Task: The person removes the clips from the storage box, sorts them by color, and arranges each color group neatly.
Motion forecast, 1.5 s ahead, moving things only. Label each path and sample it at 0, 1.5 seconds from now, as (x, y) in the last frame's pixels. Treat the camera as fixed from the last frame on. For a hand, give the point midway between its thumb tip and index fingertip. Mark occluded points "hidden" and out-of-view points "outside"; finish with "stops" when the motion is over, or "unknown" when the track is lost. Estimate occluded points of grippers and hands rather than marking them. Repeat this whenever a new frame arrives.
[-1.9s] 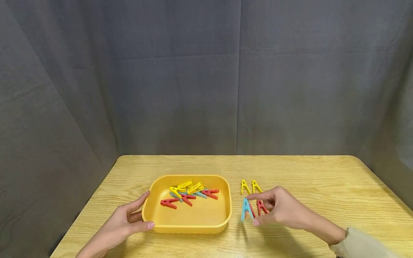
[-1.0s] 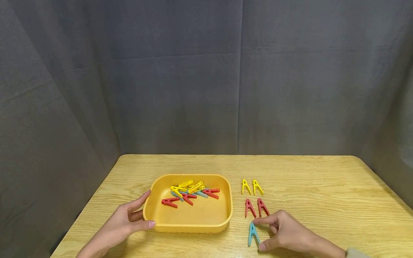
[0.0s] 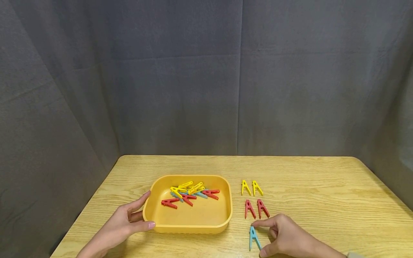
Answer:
right hand: (252, 232) (202, 197)

